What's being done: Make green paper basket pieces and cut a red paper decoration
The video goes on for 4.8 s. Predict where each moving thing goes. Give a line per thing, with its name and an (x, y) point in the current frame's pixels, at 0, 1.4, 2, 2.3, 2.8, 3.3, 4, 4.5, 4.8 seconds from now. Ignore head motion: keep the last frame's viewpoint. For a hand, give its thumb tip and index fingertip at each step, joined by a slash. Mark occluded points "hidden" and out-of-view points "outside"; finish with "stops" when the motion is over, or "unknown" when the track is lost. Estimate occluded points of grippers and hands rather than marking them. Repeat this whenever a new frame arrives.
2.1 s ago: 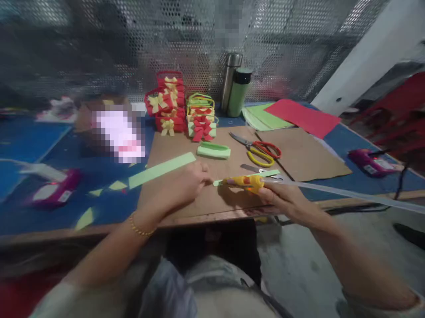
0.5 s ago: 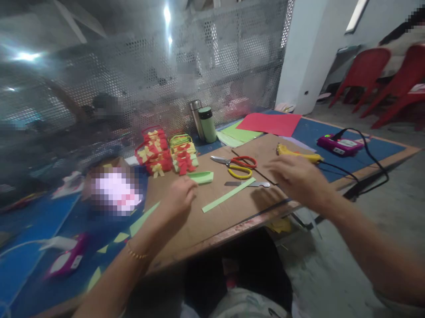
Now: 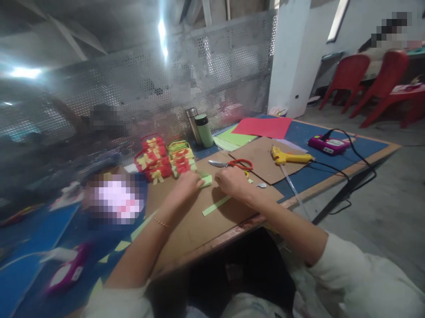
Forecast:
green paper basket: (206, 181) (197, 188) (193, 186) (192, 188) (195, 186) (195, 188) (195, 190) (199, 194) (200, 194)
narrow green paper strip: (219, 204) (219, 204) (219, 204) (219, 204) (219, 204) (214, 210) (231, 184) stops
left hand: (204, 182)/(202, 188) (192, 186)/(194, 190) stops
right hand: (220, 180)/(220, 185) (201, 181)/(195, 172) (202, 182)/(199, 182) (200, 187)/(200, 186) (206, 180)/(204, 184) (217, 204)/(214, 207) (216, 183)/(214, 186) (214, 188)/(212, 192) (212, 189)/(209, 193)

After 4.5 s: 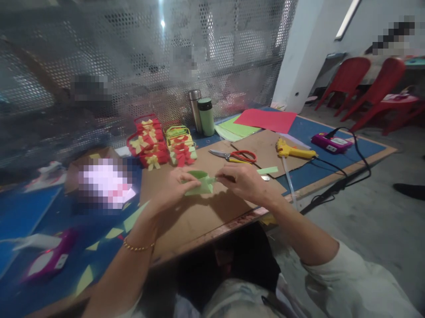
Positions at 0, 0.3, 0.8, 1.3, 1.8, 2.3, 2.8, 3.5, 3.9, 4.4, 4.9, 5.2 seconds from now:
green paper basket: (200, 183) (200, 183) (200, 184) (201, 183) (200, 184) (200, 183) (201, 183) (201, 183) (202, 184) (191, 171) (191, 180) (189, 183)
narrow green paper strip: (244, 175) (242, 175) (241, 175) (240, 176) (238, 176) (238, 178) (238, 179) (239, 179) (239, 180) (219, 140) (214, 128) (215, 145)
left hand: (202, 184)/(204, 187) (202, 183)/(204, 186) (204, 182)/(202, 186) (206, 183)/(206, 184) (206, 183)/(207, 183) (205, 182)/(206, 186) (204, 182)/(205, 186) (205, 182)/(206, 186) (205, 181)/(206, 186) (192, 168)/(192, 169) (192, 170)/(193, 171) (188, 171)/(191, 175)
right hand: (218, 178)/(215, 182) (215, 178)/(211, 182) (215, 178)/(211, 182) (214, 180)/(212, 184) (214, 180)/(213, 185) (214, 179)/(212, 184) (212, 180)/(213, 185) (212, 180)/(215, 186) (211, 180)/(216, 187) (213, 164)/(209, 169) (196, 164)/(199, 169) (197, 164)/(194, 168)

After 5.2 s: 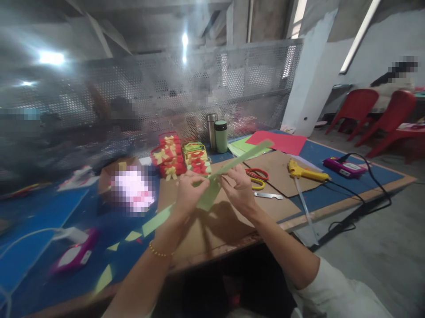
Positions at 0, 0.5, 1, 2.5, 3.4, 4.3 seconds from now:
green paper basket: (209, 193) (206, 196) (208, 197) (216, 198) (213, 188) (211, 191)
narrow green paper strip: (241, 159) (214, 227) (208, 229) (213, 182) (210, 181) hidden
left hand: (208, 181)/(210, 185) (206, 182)/(208, 192) (207, 183)/(207, 193) (216, 185)/(219, 189) (213, 186)/(215, 186) (205, 191)/(206, 194)
right hand: (218, 176)/(214, 179) (214, 187)/(206, 187) (215, 191)/(207, 189) (219, 185)/(221, 188) (217, 186)/(213, 186) (224, 190)/(222, 191)

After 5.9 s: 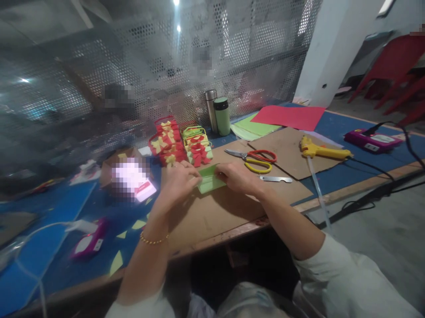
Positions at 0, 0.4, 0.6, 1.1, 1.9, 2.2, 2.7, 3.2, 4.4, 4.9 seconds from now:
green paper basket: (210, 178) (208, 178) (208, 177) (209, 178) (210, 211) (212, 219) (219, 223) (197, 189) (198, 199) (199, 197)
narrow green paper strip: hidden hidden hidden hidden (192, 225) (194, 237) (244, 218) (204, 159) (199, 159) (199, 159)
right hand: (221, 176)/(217, 179) (218, 176)/(214, 179) (219, 176)/(214, 179) (215, 179)/(213, 182) (213, 203)/(217, 204) (220, 210)/(220, 213) (219, 203)/(205, 196) (214, 171)/(207, 171) (206, 179)/(198, 174) (263, 147)/(260, 154)

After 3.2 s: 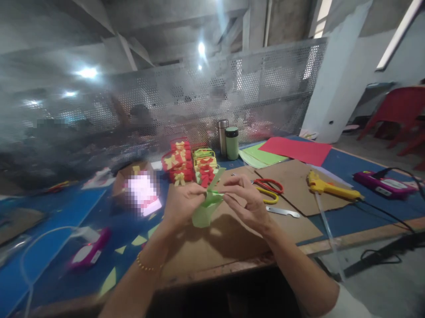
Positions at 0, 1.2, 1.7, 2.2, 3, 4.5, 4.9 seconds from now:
green paper basket: (205, 210) (205, 221) (206, 219) (207, 226) (208, 239) (211, 235) (213, 228)
narrow green paper strip: (215, 182) (210, 181) (211, 181) (217, 185) (222, 191) (219, 205) hidden
scissors with red and yellow handles: (264, 189) (264, 189) (264, 189) (257, 188) (265, 221) (264, 208) (257, 191)
left hand: (205, 195)/(212, 196) (209, 198)/(209, 198) (215, 202)/(213, 198) (217, 205)/(216, 208) (225, 217)/(220, 219) (224, 215)/(221, 219) (218, 213)/(220, 216)
right hand: (224, 195)/(217, 194) (215, 202)/(207, 195) (272, 178)/(269, 183) (255, 186)/(253, 180) (256, 240)/(257, 223) (253, 216)/(255, 208) (254, 191)/(252, 185)

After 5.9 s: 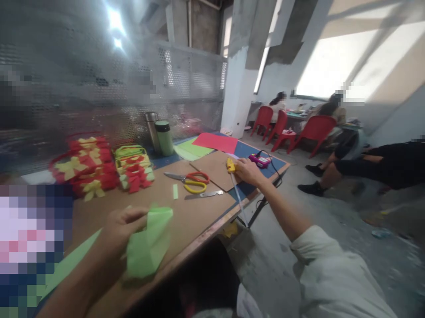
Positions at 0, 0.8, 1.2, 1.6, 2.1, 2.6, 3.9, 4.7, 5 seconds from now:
yellow hot glue gun: (232, 165) (200, 189) (181, 214) (181, 219) (183, 219) (185, 215) (228, 173) (219, 176) (219, 176)
green paper basket: (149, 242) (153, 240) (151, 250) (152, 255) (151, 252) (149, 248) (152, 231) (157, 243) (154, 246)
left hand: (163, 216)/(159, 216) (155, 218)/(157, 223) (157, 219)/(162, 218) (156, 220)/(163, 219) (154, 218)/(162, 219) (156, 217)/(161, 221) (152, 213)/(156, 217) (155, 223)/(161, 231) (155, 221)/(163, 228)
right hand: (240, 170)/(236, 165) (211, 196)/(212, 208) (202, 219)/(185, 215) (203, 227)/(188, 219) (204, 227)/(189, 219) (210, 220)/(192, 217) (231, 172)/(231, 172) (158, 215)/(163, 216) (158, 218)/(161, 219)

